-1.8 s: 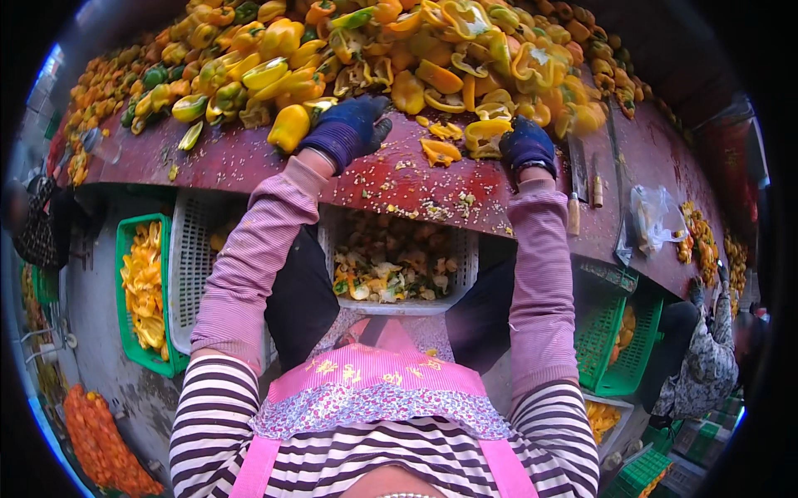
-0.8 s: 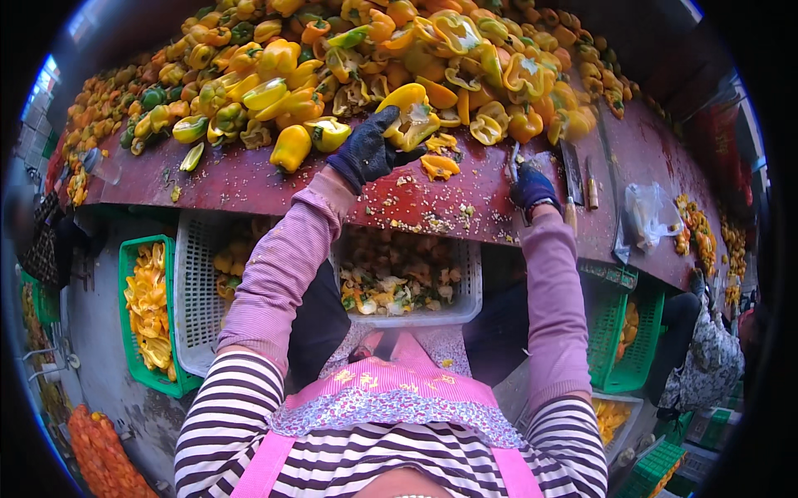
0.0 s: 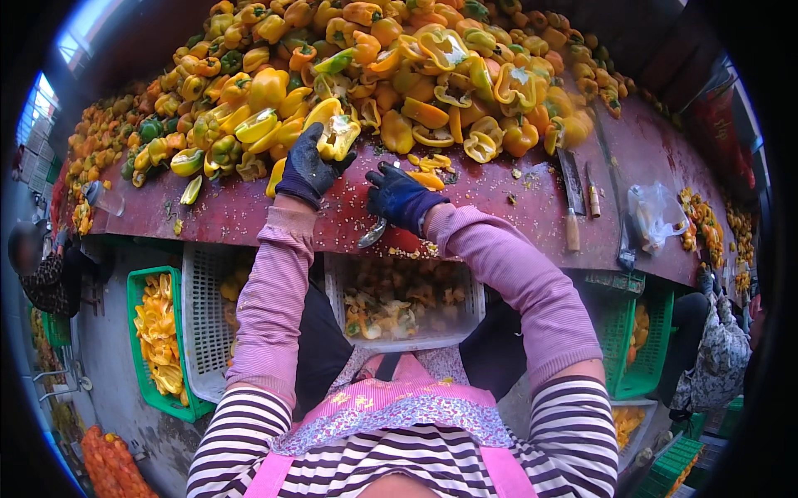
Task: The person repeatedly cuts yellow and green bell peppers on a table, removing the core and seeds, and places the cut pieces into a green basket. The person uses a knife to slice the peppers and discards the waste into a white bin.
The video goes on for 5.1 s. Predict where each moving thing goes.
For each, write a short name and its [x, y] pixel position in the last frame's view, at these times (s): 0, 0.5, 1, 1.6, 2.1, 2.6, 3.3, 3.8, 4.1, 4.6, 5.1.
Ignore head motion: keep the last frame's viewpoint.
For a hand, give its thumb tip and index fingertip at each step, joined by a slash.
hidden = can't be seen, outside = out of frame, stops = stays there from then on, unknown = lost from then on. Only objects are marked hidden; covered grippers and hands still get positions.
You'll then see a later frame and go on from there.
metal spoon: [380, 222] [401, 205] [435, 146] [410, 175] [415, 189] [405, 240] [432, 172] [441, 192] [420, 141] [414, 157] [410, 229]
large yellow pepper half: [333, 129] [330, 129] [391, 161] [366, 126] [384, 131] [291, 185] hidden hidden hidden hidden hidden
yellow-green pepper half: [318, 161] [318, 161] [318, 161] [318, 161] [318, 161] hidden hidden [403, 162] [380, 173] [389, 136] [382, 155]
left hand: [315, 122]/[328, 117] [308, 124]/[328, 116] [402, 154]/[400, 138] [368, 138]/[380, 131] [366, 130]/[390, 123] [277, 177]/[286, 162] [359, 164]/[361, 153] [422, 156]/[398, 117] [391, 175]/[407, 164] [376, 141]/[373, 122] [379, 148]/[377, 130]
right hand: [382, 206]/[370, 204] [400, 225]/[387, 221] [422, 154]/[419, 148] [398, 171]/[389, 180] [400, 174]/[396, 191] [414, 256]/[413, 254] [417, 160]/[414, 166] [435, 152]/[412, 152] [418, 154]/[415, 151] [412, 168]/[417, 165] [385, 201]/[374, 212]

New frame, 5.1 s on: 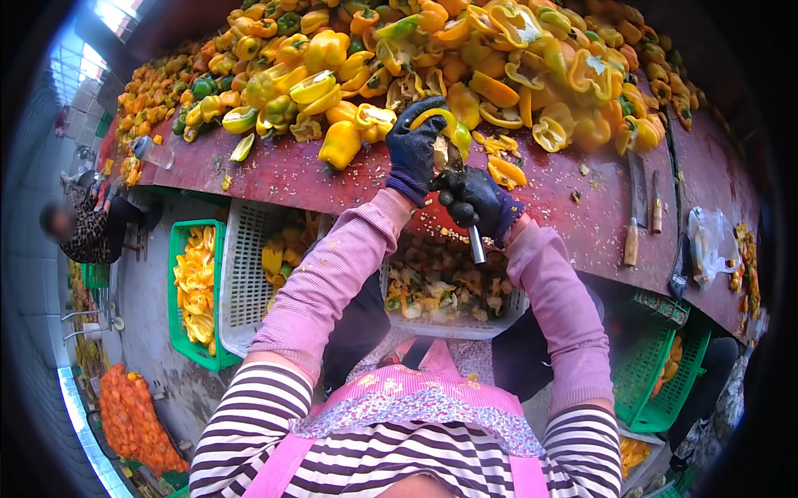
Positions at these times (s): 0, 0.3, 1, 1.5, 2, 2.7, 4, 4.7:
metal spoon: [466, 212] [471, 202] [462, 202] [447, 214] [496, 186] [492, 166] [460, 164] [467, 183]
yellow-green pepper half: [445, 129] [432, 126] [414, 115] hidden hidden hidden hidden hidden
yellow pepper half: [375, 122] [375, 122] [375, 122] [375, 122] [410, 118] [463, 115] [428, 123] [427, 114]
orange pepper scraps: [505, 169] [505, 169] [505, 169] [458, 235] hidden hidden hidden hidden
left hand: [442, 121]/[442, 102] [414, 113]/[421, 100] [392, 105]/[404, 100] [302, 170]/[287, 148] [433, 132]/[434, 104] [476, 128]/[449, 95] [421, 104]/[424, 92] [431, 98]/[430, 85]
right hand: [443, 178]/[431, 188] [443, 186]/[437, 192] [472, 214]/[472, 213] [451, 221]/[452, 215] [465, 157]/[468, 148] [491, 133]/[481, 135] [441, 171]/[436, 169] [450, 170]/[439, 177]

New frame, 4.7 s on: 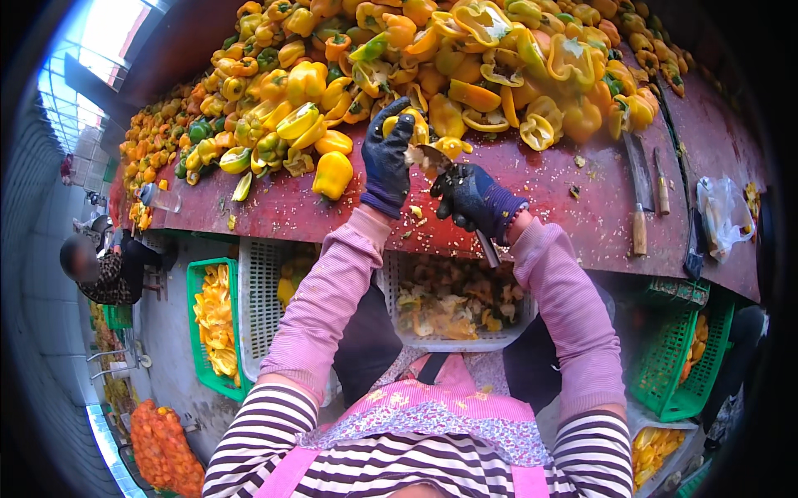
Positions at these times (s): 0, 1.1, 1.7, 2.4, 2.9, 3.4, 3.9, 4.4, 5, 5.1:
metal spoon: [459, 197] [451, 250] [471, 173] [466, 171] [478, 165] [457, 143] [444, 201] [454, 219] [474, 177] [471, 186]
yellow pepper half: [408, 133] [339, 206] hidden hidden hidden hidden hidden hidden hidden hidden
whole yellow bell pepper: [332, 174] [332, 174] [399, 137] [386, 150] stops
long yellow-green pepper half: [298, 121] [298, 121] [298, 121] [302, 122] [377, 117] [403, 140] [394, 152] [298, 268] hidden hidden
yellow pepper piece: [308, 134] [308, 134] [308, 134] [308, 134] [308, 134] [308, 134] [308, 134] [308, 134] [377, 127] [430, 158]
left hand: [407, 117]/[406, 103] [334, 182]/[348, 176] [389, 123]/[404, 117] [310, 125]/[302, 112] [350, 143]/[372, 132] [395, 139]/[393, 125] [381, 144]/[398, 132] [301, 235]/[287, 206] [356, 142]/[362, 124] [393, 166]/[418, 153]
right hand: [439, 186]/[431, 194] [464, 255]/[462, 249] [454, 152]/[447, 156] [451, 163]/[446, 160] [464, 129]/[455, 129] [451, 151]/[456, 147] [425, 220]/[420, 222] [466, 236]/[460, 225] [465, 140]/[442, 149] [459, 140]/[433, 151]

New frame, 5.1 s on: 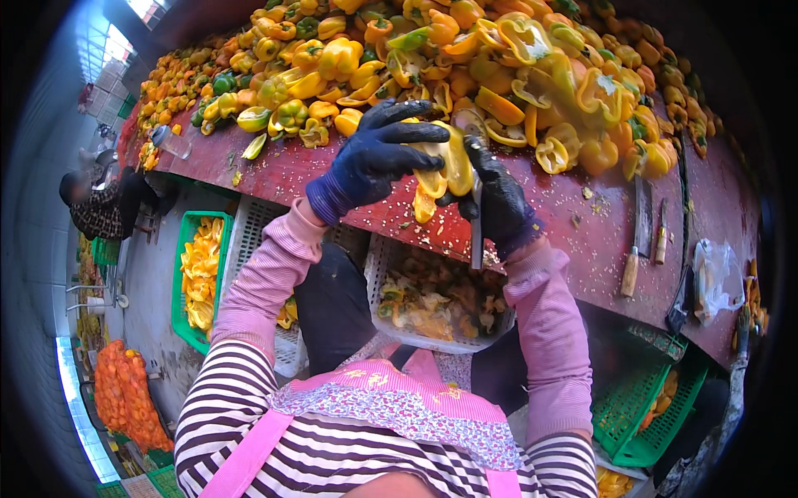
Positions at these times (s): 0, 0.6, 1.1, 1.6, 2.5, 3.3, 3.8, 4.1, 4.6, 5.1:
metal spoon: [476, 193] [511, 188] [497, 184] [458, 158] [488, 170] [484, 154] [493, 159] [492, 156] [485, 173] [470, 150]
whole yellow bell pepper: [401, 142] [401, 142] [401, 142] [401, 142] [401, 142] [413, 132] [336, 132] stops
yellow pepper piece: [443, 158] [292, 169] hidden hidden hidden hidden hidden hidden hidden hidden
yellow pepper half: hidden hidden hidden [419, 101] [419, 101] [419, 101] [414, 105] [412, 107] [454, 142] [440, 130]
left hand: [405, 158]/[432, 150] [266, 166]/[285, 156] [354, 129]/[364, 109] [372, 131]/[387, 114] [283, 134]/[273, 121] [419, 152]/[404, 112] [411, 113]/[396, 91] [408, 106]/[405, 98] [454, 145]/[455, 114] [426, 119]/[441, 113]
right hand: [474, 147]/[447, 152] [496, 151]/[487, 140] [482, 167]/[474, 161] [454, 177]/[445, 169] [479, 155]/[471, 156] [474, 164]/[470, 168] [489, 169]/[496, 167] [487, 166]/[494, 162] [474, 143]/[466, 134] [466, 160]/[471, 161]

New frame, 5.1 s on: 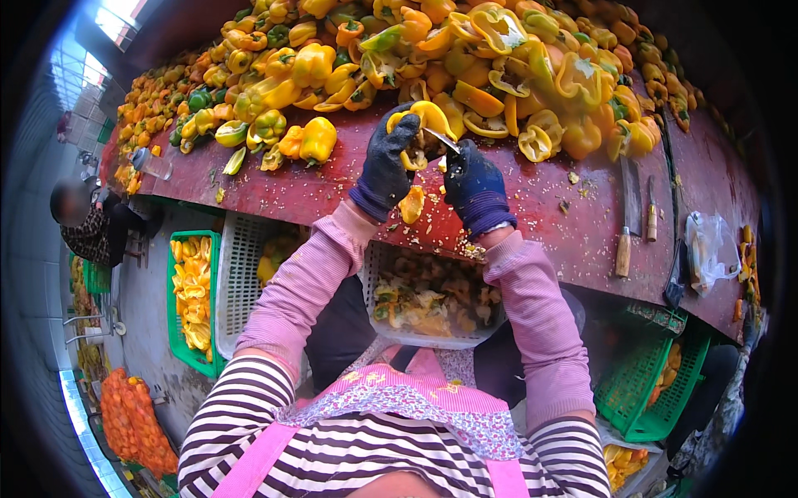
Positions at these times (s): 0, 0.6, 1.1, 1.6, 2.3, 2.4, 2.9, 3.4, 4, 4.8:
metal spoon: [451, 146] [420, 224] [456, 144] [458, 147] [405, 218] [384, 275] [456, 179] [473, 161] [541, 161] [459, 176]
yellow pepper half: [420, 128] [383, 114] [417, 127] [409, 128] [393, 131] [349, 131] hidden hidden hidden hidden
small orange pepper piece: [411, 204] [411, 204] [411, 204] [411, 204] [411, 204] [411, 204] [413, 206] [277, 209] hidden hidden
golden pepper half: [450, 116] [450, 116] [450, 116] [450, 116] [450, 116] [450, 116] [450, 116] [450, 116] [434, 134] [413, 158]
left hand: [405, 119]/[419, 110] [362, 94]/[385, 92] [388, 105]/[419, 105] [394, 111]/[414, 116] [387, 126]/[400, 122] [337, 133]/[352, 127] [410, 192]/[408, 170] [281, 205]/[296, 199] [448, 122]/[443, 92] [387, 110]/[369, 77]
right hand: [448, 156]/[454, 156] [432, 223]/[431, 220] [450, 160]/[455, 153] [454, 165]/[453, 158] [406, 231]/[384, 222] [400, 284]/[375, 269] [465, 197]/[459, 192] [481, 174]/[477, 172] [541, 118]/[523, 113] [448, 142]/[439, 141]

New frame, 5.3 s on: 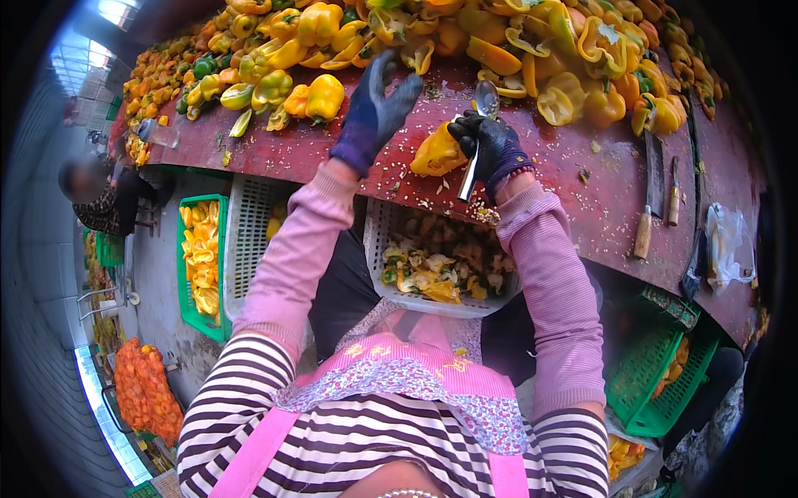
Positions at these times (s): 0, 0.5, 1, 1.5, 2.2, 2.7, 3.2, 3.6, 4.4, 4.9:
metal spoon: [478, 139] [487, 158] [473, 137] [461, 147] [462, 171] [453, 167] [485, 151] [480, 85] [430, 209] [487, 125]
golden pepper half: [439, 151] [457, 124] [427, 77] [447, 78] [269, 212] hidden hidden hidden hidden hidden
lobed yellow pepper half: hidden hidden hidden [361, 52] [361, 52] [401, 71] [464, 108] [425, 93] [377, 77] hidden
left hand: [422, 93]/[397, 64] [446, 124]/[434, 112] [414, 70]/[433, 67] [423, 76]/[428, 59] [263, 174]/[261, 163] [384, 61]/[369, 49] [450, 131]/[462, 89] [408, 85]/[426, 78] [351, 78]/[377, 73] [467, 60]/[481, 33]
right hand: [467, 115]/[464, 113] [477, 111]/[466, 123] [460, 100]/[452, 116] [435, 128]/[436, 130] [471, 183]/[471, 178] [465, 169]/[467, 165] [484, 83]/[454, 95] [481, 99]/[481, 96] [441, 215]/[437, 205] [493, 137]/[497, 136]

